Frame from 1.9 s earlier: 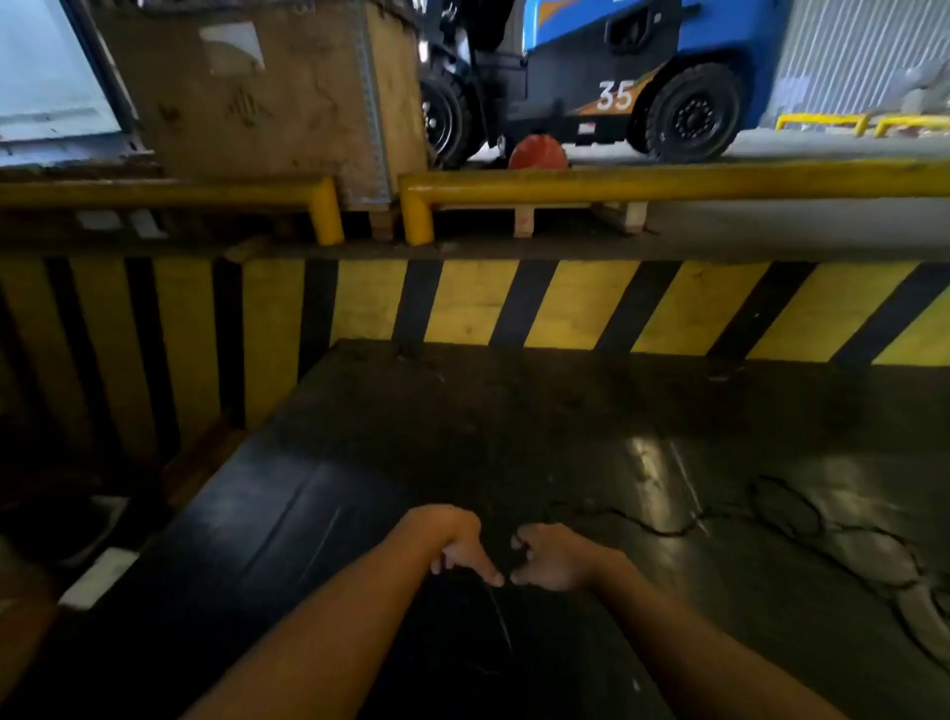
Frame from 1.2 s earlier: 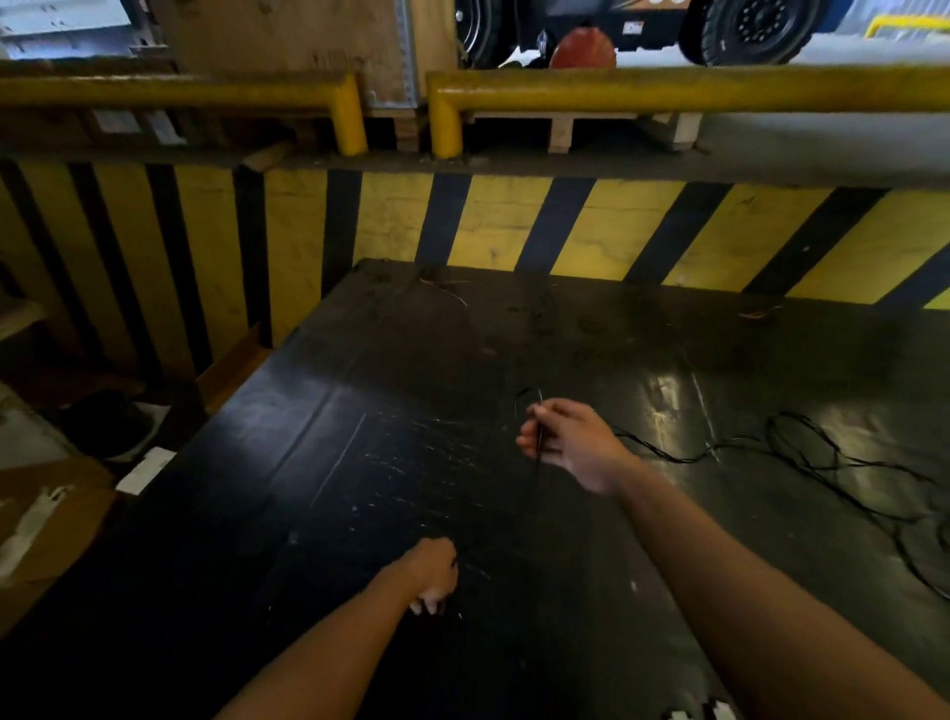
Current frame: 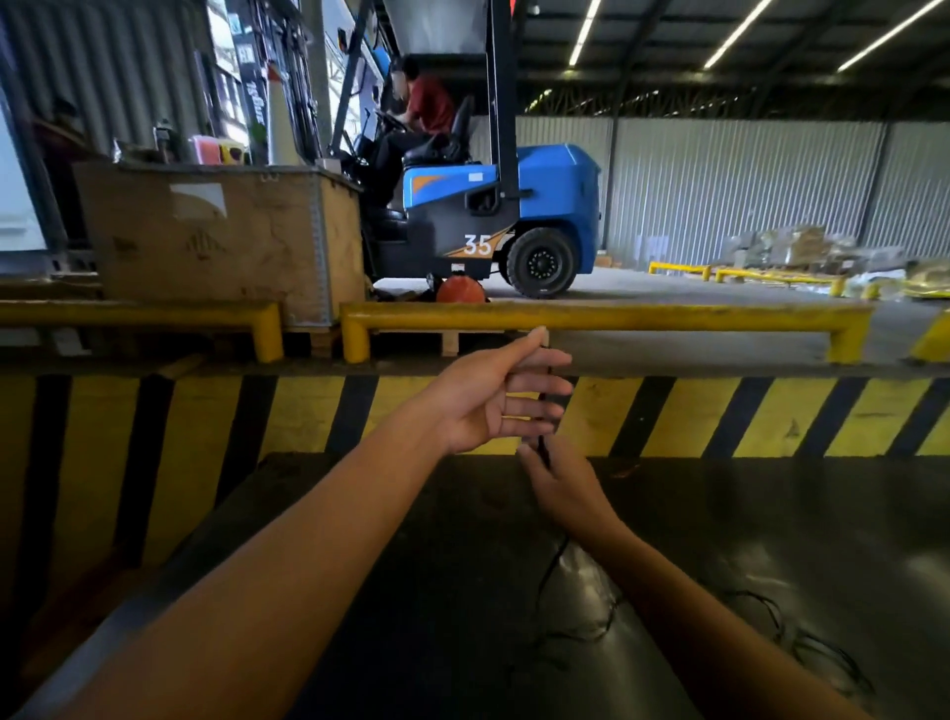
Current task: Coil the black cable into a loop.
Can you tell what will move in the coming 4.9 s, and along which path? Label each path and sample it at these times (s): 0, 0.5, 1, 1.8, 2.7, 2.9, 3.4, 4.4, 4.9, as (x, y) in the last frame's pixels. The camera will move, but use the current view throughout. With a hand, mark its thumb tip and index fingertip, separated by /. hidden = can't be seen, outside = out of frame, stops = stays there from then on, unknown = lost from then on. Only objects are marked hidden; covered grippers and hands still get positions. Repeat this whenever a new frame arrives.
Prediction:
black cable: (572, 572) (657, 582) (550, 393) (574, 393) (575, 402) (537, 404) (578, 466) (590, 322) (496, 419)
left hand: (544, 333)/(570, 361) (517, 329)/(523, 318) (596, 339)/(625, 334) (605, 329)/(635, 329) (599, 339)/(629, 341) (568, 350)/(574, 338) (637, 402)/(681, 417) (599, 268)/(626, 253) (554, 436)/(533, 457)
right hand: (517, 445)/(518, 452) (589, 442)/(592, 458) (563, 458)/(551, 443) (576, 469)/(564, 466) (566, 508)/(561, 515) (576, 502)/(572, 513) (649, 376)/(642, 388) (589, 424)/(592, 448) (692, 382)/(691, 392)

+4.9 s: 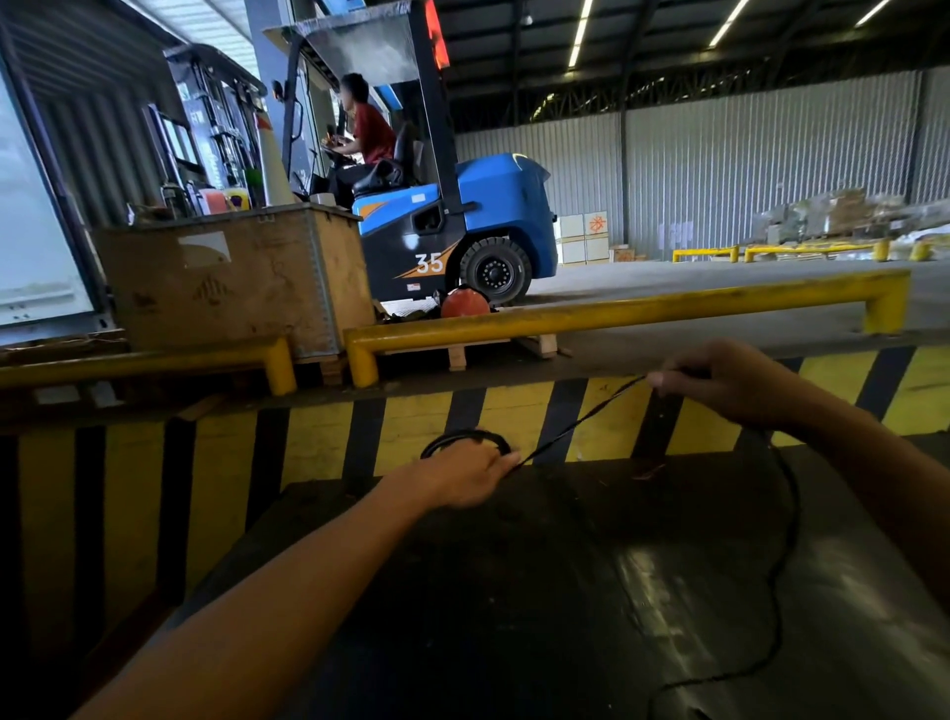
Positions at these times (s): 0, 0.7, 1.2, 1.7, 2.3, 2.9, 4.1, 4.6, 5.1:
black cable: (472, 438) (535, 362) (568, 480) (485, 324) (530, 431) (493, 393) (514, 509) (522, 490) (519, 533)
left hand: (519, 453)/(504, 475) (542, 313)/(562, 303) (578, 419)/(616, 430) (444, 274)/(480, 256) (534, 361)/(589, 380) (498, 347)/(518, 361) (543, 447)/(559, 487) (531, 392)/(538, 472) (533, 435)/(522, 495)
right hand: (653, 381)/(656, 393) (546, 504)/(537, 494) (586, 367)/(591, 378) (535, 468)/(537, 488) (569, 346)/(576, 370) (558, 445)/(568, 468) (545, 443)/(549, 459) (563, 432)/(541, 443) (551, 497)/(533, 484)

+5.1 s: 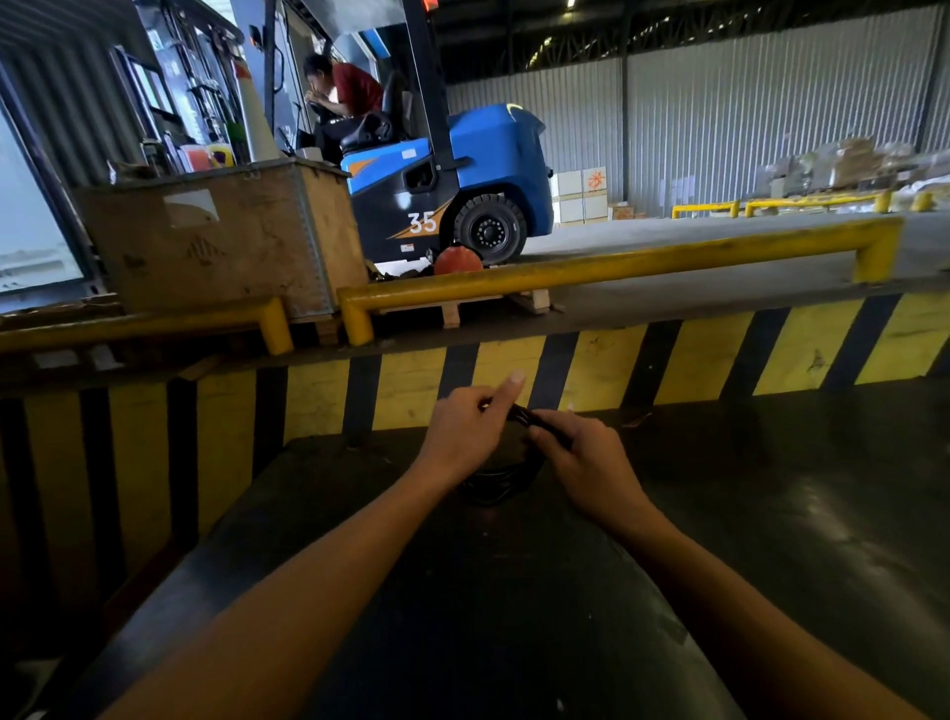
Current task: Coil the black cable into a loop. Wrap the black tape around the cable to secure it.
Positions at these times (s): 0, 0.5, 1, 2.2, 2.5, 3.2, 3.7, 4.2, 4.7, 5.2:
black cable: (502, 457) (506, 697) outside (485, 482) (477, 456) (490, 434) (503, 425) (504, 421) (493, 406) (496, 424)
black tape strap with white tab: hidden outside outside (524, 412) (517, 388) (553, 362) (510, 363) (508, 357) (494, 341) (510, 360)
left hand: (514, 370)/(505, 424) (526, 624)/(533, 636) (534, 704)/(542, 709) (518, 415)/(534, 422) (515, 385)/(529, 400) (497, 361)/(510, 376) (507, 352)/(521, 354) (499, 345)/(512, 357) (486, 336)/(501, 346) (501, 350)/(519, 368)
right hand: (531, 426)/(515, 415) (607, 712)/(604, 691) outside (527, 405)/(522, 395) (525, 384)/(512, 381) (573, 343)/(565, 334) (525, 352)/(508, 345) (514, 364)/(512, 335) (511, 343)/(504, 338) (510, 356)/(524, 359)

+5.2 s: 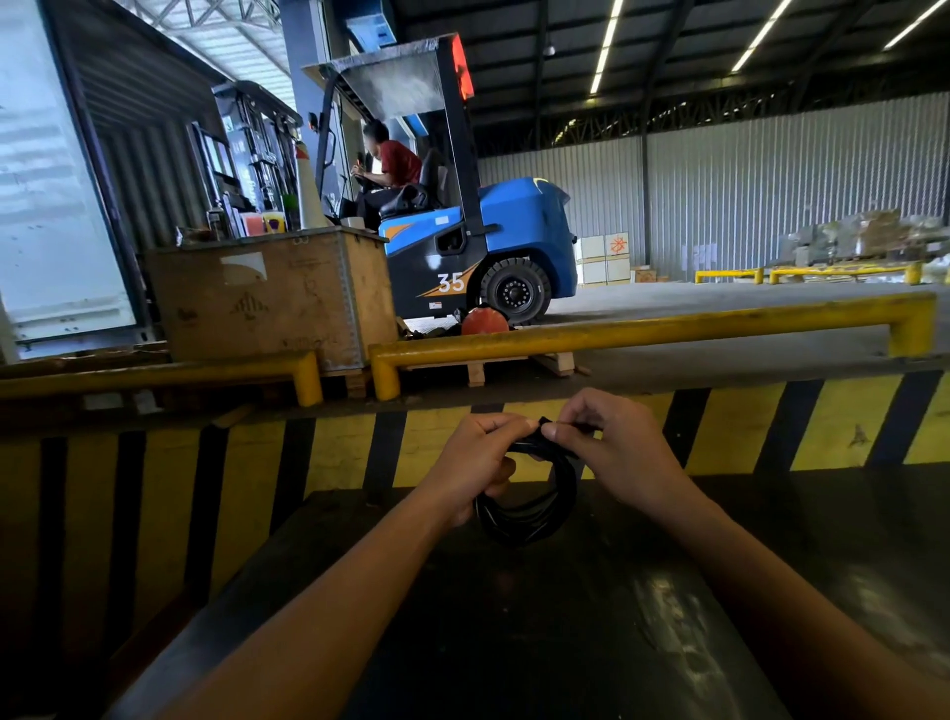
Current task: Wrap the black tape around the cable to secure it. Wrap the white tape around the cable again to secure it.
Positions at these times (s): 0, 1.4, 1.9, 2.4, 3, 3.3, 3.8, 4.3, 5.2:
black cable: (527, 493) (604, 635) outside outside (601, 716) (586, 669) (616, 660) (590, 627) (586, 564)
black tape strap with white tab: (543, 432) (667, 632) outside hidden hidden hidden (657, 703) (617, 671) (572, 600)
black tape strap with white tab: hidden outside outside outside (634, 655) (614, 615) (663, 564) (684, 554) (677, 517)
left hand: (533, 418)/(550, 437) (590, 636)/(586, 607) outside outside (621, 668)/(630, 659) (604, 617)/(617, 623) (634, 600)/(635, 613) (607, 594)/(619, 572) (562, 561)/(572, 527)
right hand: (542, 425)/(555, 429) (654, 595)/(646, 614) outside outside (636, 646)/(630, 624) (614, 626)/(605, 593) (669, 541)/(652, 548) (659, 548)/(647, 542) (658, 507)/(663, 505)

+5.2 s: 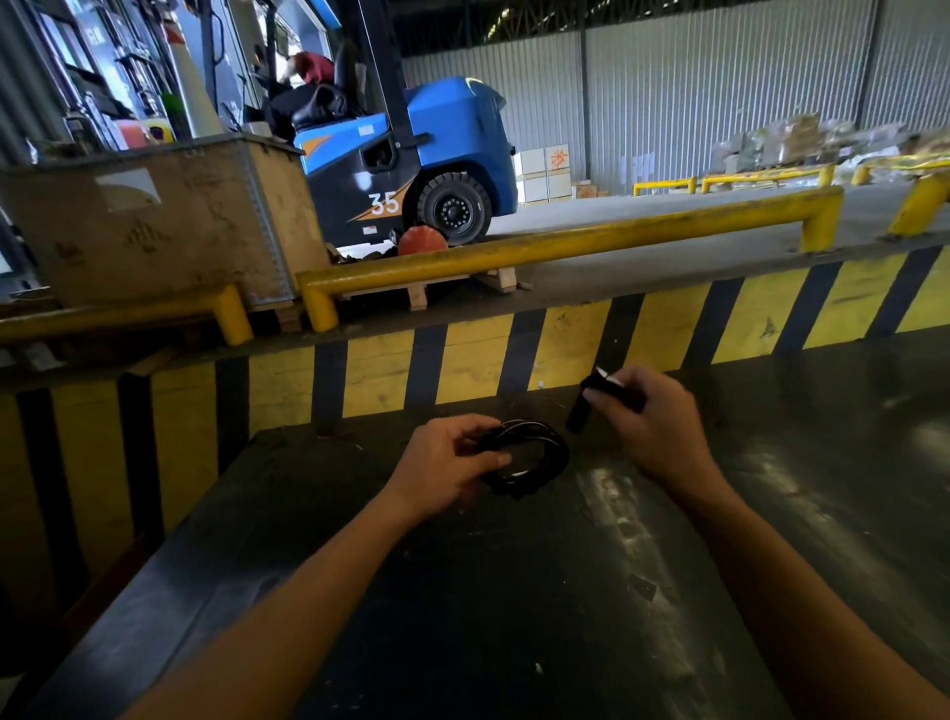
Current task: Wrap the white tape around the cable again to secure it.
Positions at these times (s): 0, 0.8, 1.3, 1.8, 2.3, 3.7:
black cable: (524, 456) (558, 471) (554, 485) (555, 493) (550, 508) (549, 673)
black tape strap with white tab: (512, 488) (545, 513) (547, 526) (544, 546) (529, 559) (521, 684)
black tape strap with white tab: (601, 390) (560, 406) (552, 414) (567, 430) (568, 443) (579, 637)
left hand: (502, 456)/(510, 424) (532, 453)/(546, 416) (526, 439)/(540, 402) (539, 457)/(550, 425) (541, 466)/(552, 444) (520, 687)/(519, 671)
right hand: (590, 395)/(594, 392) (565, 408)/(554, 411) (546, 463)/(544, 405) (550, 426)/(549, 425) (550, 442)/(550, 437) (561, 668)/(574, 629)

